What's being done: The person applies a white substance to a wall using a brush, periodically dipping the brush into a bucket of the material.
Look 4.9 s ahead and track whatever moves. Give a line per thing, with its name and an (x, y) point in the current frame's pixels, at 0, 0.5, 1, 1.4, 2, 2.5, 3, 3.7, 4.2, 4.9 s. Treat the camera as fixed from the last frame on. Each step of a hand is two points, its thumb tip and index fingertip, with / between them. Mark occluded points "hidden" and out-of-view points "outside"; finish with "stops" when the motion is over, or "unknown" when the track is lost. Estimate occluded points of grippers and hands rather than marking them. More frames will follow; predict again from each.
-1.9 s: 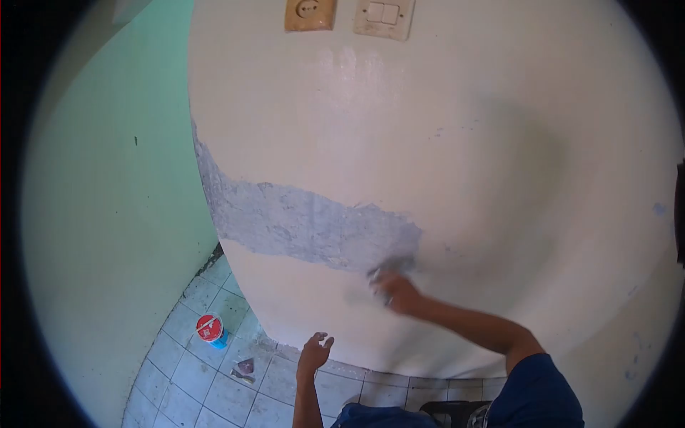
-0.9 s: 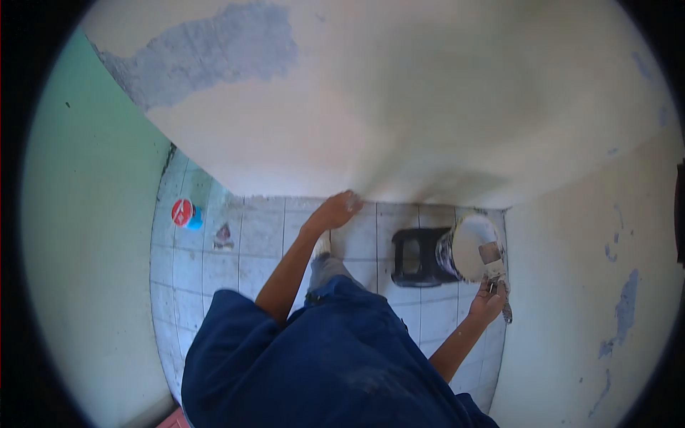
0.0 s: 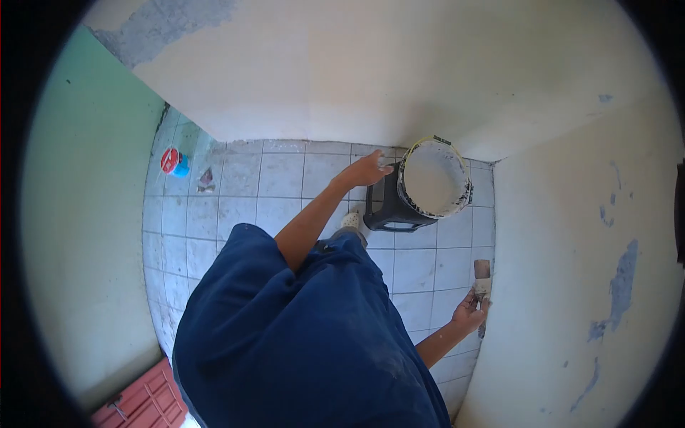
paint brush: (483, 291) (504, 237) (481, 192) (472, 195) (446, 189) (444, 192) (463, 192) (459, 198) (469, 180) (480, 147)
left hand: (391, 170)/(381, 154) (422, 176)/(412, 166) (415, 195)/(404, 190) (419, 177)/(408, 172) (413, 178)/(405, 161) (410, 180)/(405, 160) (410, 180)/(406, 160) (411, 181)/(403, 163) (393, 142)/(387, 137) (384, 109)/(380, 105)
right hand: (488, 297)/(487, 294) (506, 240)/(509, 238) (484, 191)/(484, 188) (470, 191)/(472, 189) (442, 188)/(443, 186) (445, 191)/(446, 190) (468, 194)/(468, 192) (453, 200)/(459, 198) (475, 184)/(474, 182) (486, 151)/(487, 150)

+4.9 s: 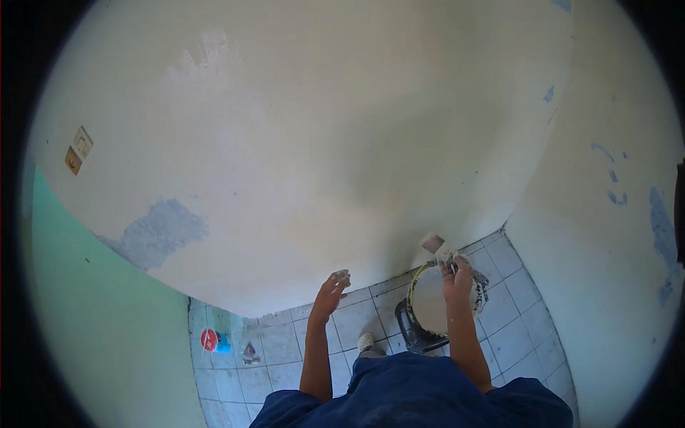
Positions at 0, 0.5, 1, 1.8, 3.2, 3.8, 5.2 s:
paint brush: (448, 258) (400, 239) (388, 247) (378, 229) (375, 248) (356, 236) (320, 222)
left hand: (346, 280)/(346, 273) (310, 259)/(314, 256) (312, 254)/(316, 252) (295, 248)/(298, 245) (293, 262)/(294, 261) (288, 267)/(291, 265) (277, 272)/(280, 270)
right hand: (455, 258)/(457, 255) (404, 240)/(407, 237) (391, 244)/(396, 243) (377, 225)/(383, 227) (372, 241)/(379, 241) (357, 231)/(363, 232) (321, 223)/(324, 223)

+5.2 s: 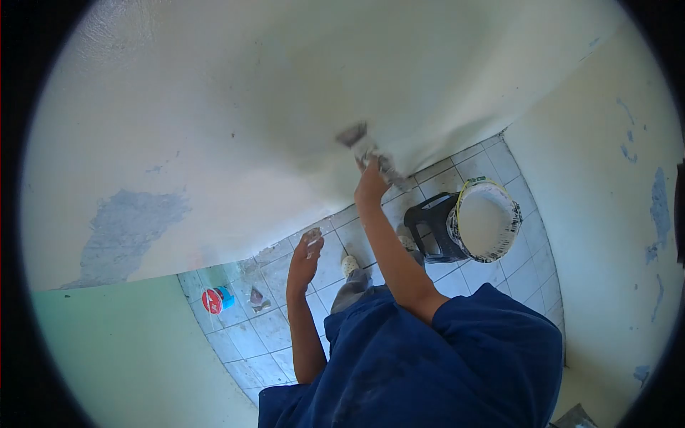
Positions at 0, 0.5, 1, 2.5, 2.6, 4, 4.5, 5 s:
paint brush: (370, 154) (358, 141) (337, 185) (488, 226) (483, 223) (380, 166) (448, 76) (387, 139)
left hand: (320, 241)/(318, 233) (308, 246)/(307, 239) (291, 258)/(290, 250) (469, 234)/(462, 221) (469, 234)/(459, 221) (341, 235)/(335, 230) (329, 238)/(326, 232) (322, 232)/(320, 225)
right hand: (372, 155)/(376, 154) (362, 145)/(369, 145) (335, 181)/(340, 180) (485, 226)/(485, 222) (480, 224)/(480, 221) (382, 161)/(386, 159) (441, 89)/(449, 83) (387, 133)/(397, 135)

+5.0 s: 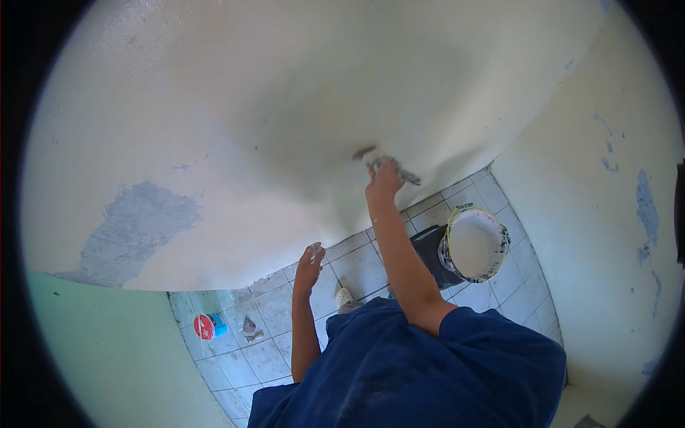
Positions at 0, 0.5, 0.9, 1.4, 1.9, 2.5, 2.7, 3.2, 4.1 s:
paint brush: (383, 165) (369, 184) (390, 92) (353, 206) (311, 70) (311, 65) (266, 109) outside (398, 52)
left hand: (323, 250)/(321, 245) (326, 249)/(324, 243) (323, 251)/(321, 245) (323, 247)/(320, 241) (323, 243)/(320, 237) (318, 245)/(316, 239) (325, 235)/(322, 229) (315, 237)/(311, 230) (322, 242)/(316, 235)
right hand: (383, 159)/(391, 162) (371, 175)/(379, 174) (395, 90)/(402, 87) (350, 181)/(357, 182) (320, 75)/(332, 71) (311, 76)/(301, 74) (280, 139)/(278, 133) outside (397, 76)/(392, 64)

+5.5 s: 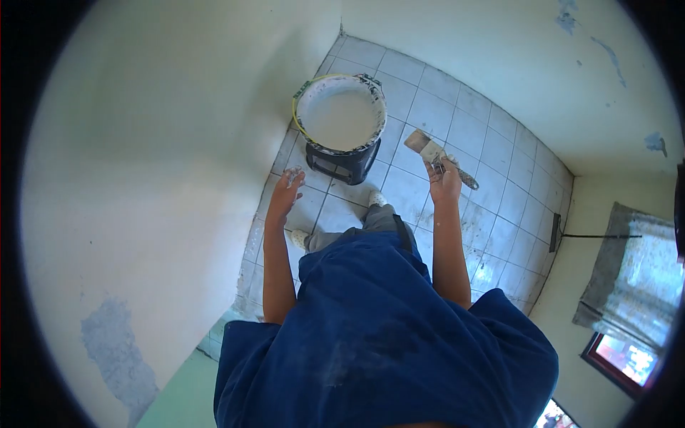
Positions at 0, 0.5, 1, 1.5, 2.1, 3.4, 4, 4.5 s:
paint brush: (438, 156) (419, 115) (382, 90) (374, 77) (372, 92) (381, 88) (377, 88) (376, 91)
left hand: (301, 174)/(300, 170) (306, 156)/(304, 157) (302, 130)/(300, 136) (302, 129)/(304, 133) (292, 137)/(302, 141) (293, 131)/(301, 139) (310, 123)/(303, 123) (309, 121)/(301, 121)
right hand: (443, 158)/(445, 155) (419, 115)/(421, 110) (378, 90)/(380, 85) (373, 79)/(373, 74) (370, 96)/(369, 91) (380, 89)/(380, 88) (377, 90)/(375, 84) (375, 92)/(375, 90)

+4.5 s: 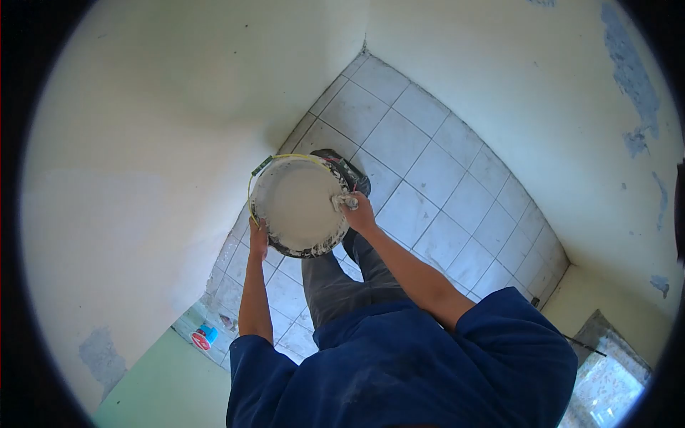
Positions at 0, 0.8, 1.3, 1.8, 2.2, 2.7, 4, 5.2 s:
paint brush: (344, 201) (355, 208) (353, 222) (341, 240) (323, 254) (325, 258) (74, 256) (138, 221)
bucket of white paint with yellow handle: (301, 205) (301, 208) (295, 214) (286, 221) (254, 241) stops
left hand: (263, 218)/(258, 210) (263, 206)/(262, 196) (268, 198)/(264, 187) (274, 202)/(266, 186) (254, 230)/(250, 207) (229, 256)/(233, 234) (115, 287)/(114, 275) (122, 294)/(121, 279)
right hand: (342, 204)/(345, 197) (351, 206)/(364, 202) (348, 222)/(363, 216) (356, 252)/(353, 241) (334, 270)/(332, 260) (325, 265)/(332, 259) (71, 263)/(72, 242) (124, 213)/(133, 202)

